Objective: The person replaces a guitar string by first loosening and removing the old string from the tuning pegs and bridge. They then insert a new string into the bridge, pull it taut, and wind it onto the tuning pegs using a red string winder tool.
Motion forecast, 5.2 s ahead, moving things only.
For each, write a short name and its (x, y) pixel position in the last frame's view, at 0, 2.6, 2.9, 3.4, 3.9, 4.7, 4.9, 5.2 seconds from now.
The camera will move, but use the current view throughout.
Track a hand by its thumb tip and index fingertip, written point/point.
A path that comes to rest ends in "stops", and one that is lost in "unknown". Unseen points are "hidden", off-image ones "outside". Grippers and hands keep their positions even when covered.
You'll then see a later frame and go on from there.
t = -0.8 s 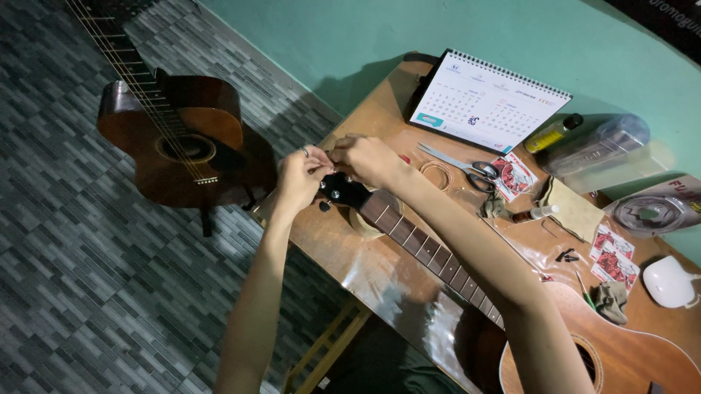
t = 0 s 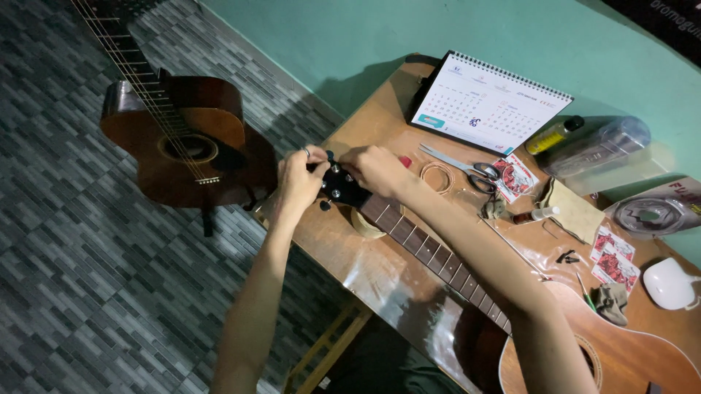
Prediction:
thin metal guitar string: hidden (454, 188) (485, 194) outside outside outside outside outside
right hand: (345, 173)/(343, 171) (463, 195)/(457, 188) (486, 201)/(482, 198) outside outside outside outside outside

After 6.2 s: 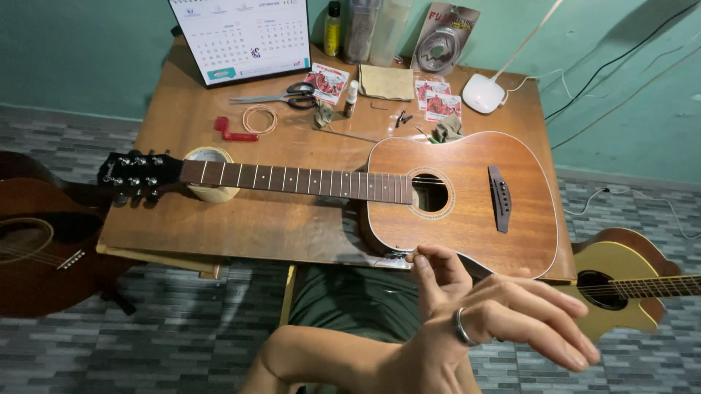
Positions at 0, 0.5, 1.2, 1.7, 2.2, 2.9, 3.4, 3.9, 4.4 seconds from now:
thin metal guitar string: (405, 260) (405, 258) (407, 267) (393, 282) (408, 282) (409, 275) (393, 284) (406, 257) (410, 264)
left hand: outside/(576, 363) (517, 349)/(527, 327) (404, 266)/(400, 268) (383, 243)/(382, 248) (403, 267)/(403, 271) (401, 271)/(402, 285) (378, 240)/(379, 260) (393, 256)/(390, 262) (408, 258)/(404, 257)
right hand: (418, 257)/(421, 249) (415, 258)/(416, 250) (412, 264)/(407, 266) (420, 273)/(412, 275) (426, 269)/(430, 260) (426, 271)/(425, 266) (429, 273)/(423, 272) (424, 253)/(420, 238) (420, 262)/(413, 261)

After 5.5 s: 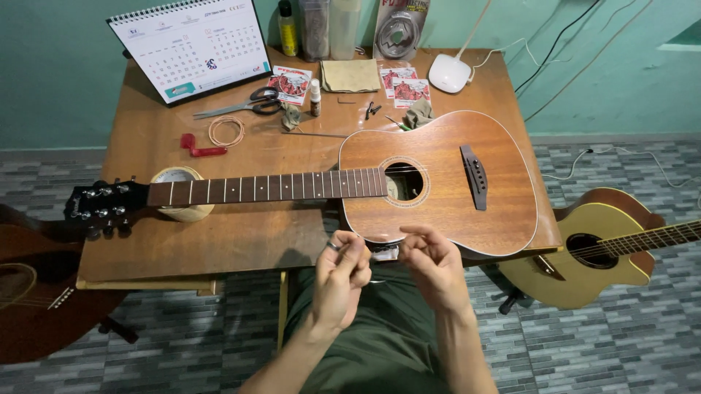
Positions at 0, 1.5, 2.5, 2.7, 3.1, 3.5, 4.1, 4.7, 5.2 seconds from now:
thin metal guitar string: (379, 252) (383, 268) (363, 296) (371, 270) (367, 268) (389, 269) (390, 294) (380, 277) (365, 291)
left hand: (359, 243)/(358, 250) (387, 281)/(382, 264) (362, 264)/(368, 296) (379, 292)/(356, 290) (358, 279)/(342, 291) (299, 242)/(304, 269) (384, 260)/(395, 288) (376, 270)/(350, 298) (363, 273)/(364, 299)
right hand: (412, 248)/(401, 236) (395, 244)/(391, 246) (382, 257)/(375, 255) (381, 255)/(375, 248) (398, 243)/(393, 248) (480, 248)/(501, 231) (412, 263)/(469, 263) (393, 281)/(386, 259) (376, 288)/(370, 288)

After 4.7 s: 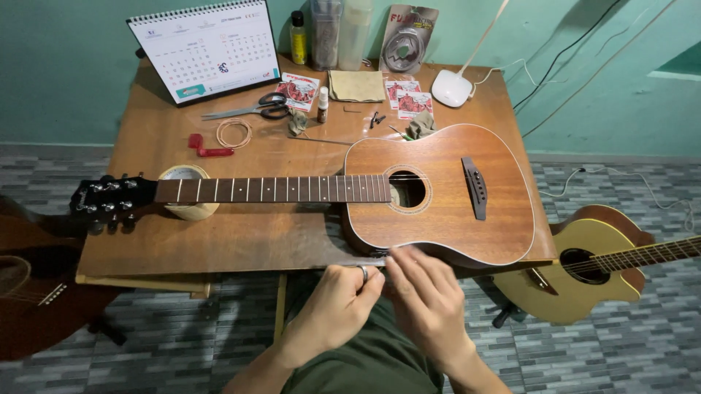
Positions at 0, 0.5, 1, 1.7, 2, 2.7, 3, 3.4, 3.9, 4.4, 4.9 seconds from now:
thin metal guitar string: (383, 278) (368, 292) (378, 288) (376, 282) (374, 257) (379, 285) (386, 279) (382, 272) (368, 258) (384, 278) (380, 268)
left hand: (379, 272)/(353, 298) (366, 273)/(367, 300) (369, 271)/(375, 287) (354, 255)/(364, 274) (357, 258)/(366, 280) (366, 278)/(374, 282) (378, 287)/(386, 306) (356, 272)/(365, 292) (349, 272)/(358, 273) (372, 284)/(382, 298) (363, 270)/(369, 285)
right hand: (396, 282)/(390, 260) (378, 289)/(373, 289) (411, 254)/(394, 257) (384, 280)/(386, 275) (383, 259)/(385, 246) (391, 286)/(387, 282) (377, 245)/(383, 236) (422, 263)/(429, 249) (394, 290)/(381, 288) (381, 244)/(390, 237) (406, 249)/(397, 244)

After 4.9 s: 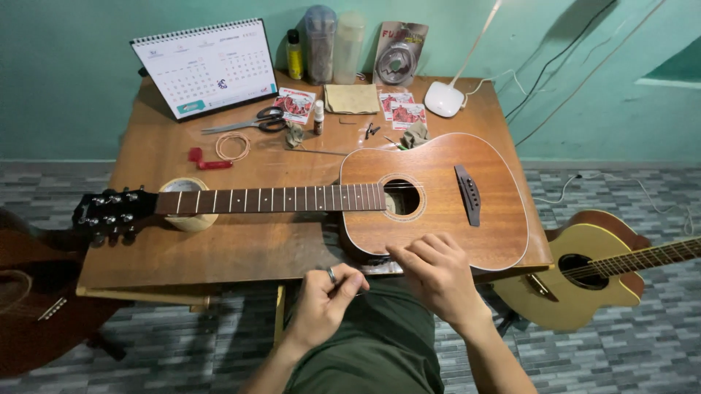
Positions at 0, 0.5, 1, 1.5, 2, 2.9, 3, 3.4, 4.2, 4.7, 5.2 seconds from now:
thin metal guitar string: (375, 274) (373, 258) (350, 262) (364, 268) (358, 276) (384, 301) (391, 300) (314, 318) (350, 272) (402, 251) (368, 213)
left hand: (358, 276)/(364, 291) (332, 254)/(337, 262) (338, 260)/(348, 267) (359, 277)/(366, 284) (338, 264)/(344, 266) (252, 338)/(247, 354) (213, 335)/(216, 347) (285, 291)/(303, 293) (294, 238)/(301, 271) (322, 242)/(345, 253) (238, 226)/(259, 216)
right hand: (400, 254)/(391, 249) (418, 261)/(412, 261) (352, 270)/(346, 278) (367, 256)/(367, 242) (380, 282)/(376, 264) (511, 283)/(503, 280) (530, 282)/(521, 276) (428, 308)/(417, 285) (394, 256)/(383, 239) (476, 201)/(471, 196) (477, 191)/(475, 186)

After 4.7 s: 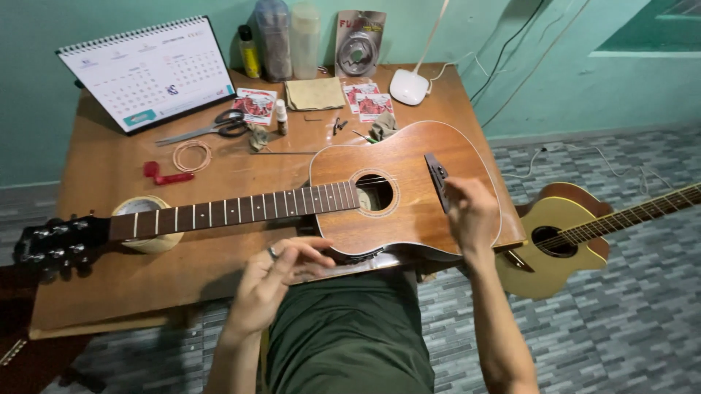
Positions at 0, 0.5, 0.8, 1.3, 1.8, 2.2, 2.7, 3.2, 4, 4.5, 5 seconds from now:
thin metal guitar string: (378, 247) (341, 212) (344, 210) (311, 218) (323, 211) (354, 203) (337, 196) (293, 199) (249, 207) (226, 207) (261, 198)
small black bridge pin: hidden hidden hidden (332, 132) (426, 102) (451, 176) (440, 174) (441, 178) (438, 173) stops
left hand: (293, 251)/(319, 258) (202, 242)/(224, 229) (217, 234)/(235, 223) (244, 236)/(261, 227) (239, 229)/(258, 222) (240, 221)/(258, 214) (212, 214)/(231, 207) (113, 195)/(131, 193) (32, 232)/(28, 227) (7, 226)/outside (52, 227)/(38, 218)
right hand: (447, 188)/(442, 184) (448, 177)/(446, 172) (454, 196)/(454, 171) (346, 129)/(335, 131) (420, 106)/(422, 102) (456, 171)/(458, 169) (444, 185)/(444, 175) (451, 186)/(444, 175) (281, 215)/(270, 178) (11, 219)/(15, 223) (59, 225)/(57, 223)

